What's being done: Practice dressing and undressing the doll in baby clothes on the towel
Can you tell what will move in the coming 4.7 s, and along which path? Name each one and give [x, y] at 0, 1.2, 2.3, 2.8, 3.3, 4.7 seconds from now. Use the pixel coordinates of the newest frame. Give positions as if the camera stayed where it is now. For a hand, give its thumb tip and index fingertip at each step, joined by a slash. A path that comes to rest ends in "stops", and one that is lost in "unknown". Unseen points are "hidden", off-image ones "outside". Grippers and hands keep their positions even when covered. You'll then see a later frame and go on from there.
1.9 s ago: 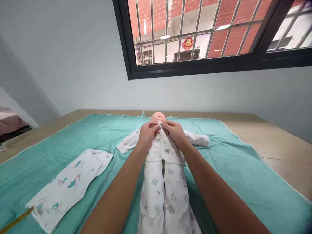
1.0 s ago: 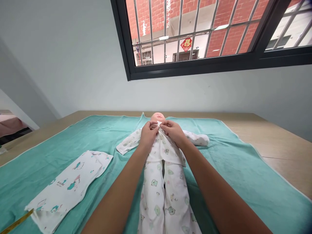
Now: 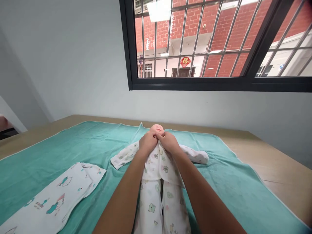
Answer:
left hand: [156, 138]/[158, 138] [159, 131]/[159, 132] [156, 132]/[156, 132] [155, 134]/[153, 130] [153, 134]/[157, 134] [135, 177]/[137, 182]
right hand: [154, 134]/[160, 139] [158, 129]/[158, 133] [155, 134]/[155, 132] [156, 135]/[155, 132] [163, 134]/[160, 134] [184, 187]/[183, 192]

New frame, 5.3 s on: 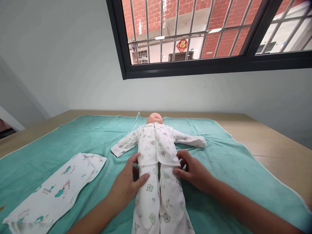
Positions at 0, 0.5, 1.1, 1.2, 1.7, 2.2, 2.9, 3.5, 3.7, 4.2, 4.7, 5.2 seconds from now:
left hand: [146, 172]/[139, 156] [149, 170]/[141, 165] [147, 170]/[139, 172] [147, 170]/[139, 173] [140, 169]/[138, 173] [142, 173]/[146, 170] [142, 164]/[136, 167] [148, 171]/[143, 156] [147, 169]/[139, 153] [146, 164]/[145, 163] [147, 167]/[143, 166] [138, 164]/[127, 169]
right hand: [175, 168]/[176, 159] [171, 166]/[172, 168] [173, 172]/[173, 175] [172, 174]/[171, 176] [173, 174]/[183, 175] [173, 181]/[168, 167] [180, 161]/[179, 160] [178, 170]/[170, 170] [176, 170]/[175, 174] [177, 173]/[183, 180] [175, 171]/[172, 170] [173, 183]/[170, 180]

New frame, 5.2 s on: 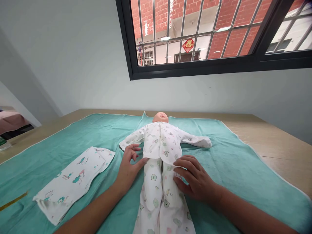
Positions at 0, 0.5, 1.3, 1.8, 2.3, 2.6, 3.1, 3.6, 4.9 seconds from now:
left hand: [145, 158]/[135, 162] [146, 139]/[147, 129] [125, 143]/[126, 144] [119, 139]/[123, 135] [131, 143]/[127, 134] [144, 142]/[147, 136] [139, 141]/[142, 139] [138, 144]/[142, 145] [171, 230]/[160, 230]
right hand: [178, 177]/[175, 173] [192, 150]/[188, 139] [203, 144]/[201, 136] [203, 146]/[199, 138] [202, 146]/[199, 135] [196, 150]/[186, 142] [192, 153]/[184, 149] [183, 158]/[179, 153] unknown

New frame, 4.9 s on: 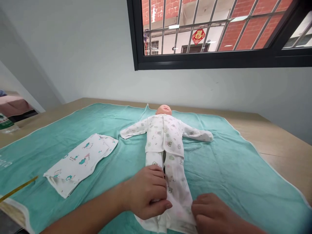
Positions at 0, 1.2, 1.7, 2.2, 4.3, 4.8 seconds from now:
left hand: [172, 208]/[161, 207] [159, 220]/[161, 223] unknown

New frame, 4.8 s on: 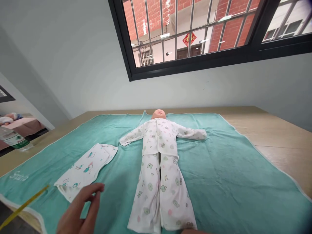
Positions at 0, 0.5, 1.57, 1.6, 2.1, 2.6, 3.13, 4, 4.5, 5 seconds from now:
left hand: [93, 192]/[95, 185] [104, 176]/[107, 170] [145, 145]/[145, 147] [145, 145]/[145, 147] [146, 146]/[145, 148] [145, 146]/[145, 149] [146, 147]/[145, 149] [146, 146]/[146, 148] [115, 140]/[116, 142] [72, 167]/[72, 172]

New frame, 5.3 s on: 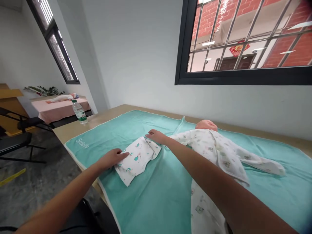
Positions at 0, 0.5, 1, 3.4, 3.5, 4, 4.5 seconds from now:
folded white baby garment with teal prints: [137, 158] [138, 158] [169, 157] outside stops
white baby shirt with small green prints: [214, 151] [214, 151] [214, 151] [214, 151] [214, 151] [213, 156] [212, 158]
left hand: [131, 153]/[123, 159] [135, 153]/[134, 157] [170, 140]/[169, 146] unknown
right hand: [146, 136]/[148, 135] [138, 140]/[142, 139] [176, 128]/[170, 135] [248, 151]/[245, 152] [240, 141]/[237, 143] [212, 131]/[213, 133] [212, 135]/[210, 135]

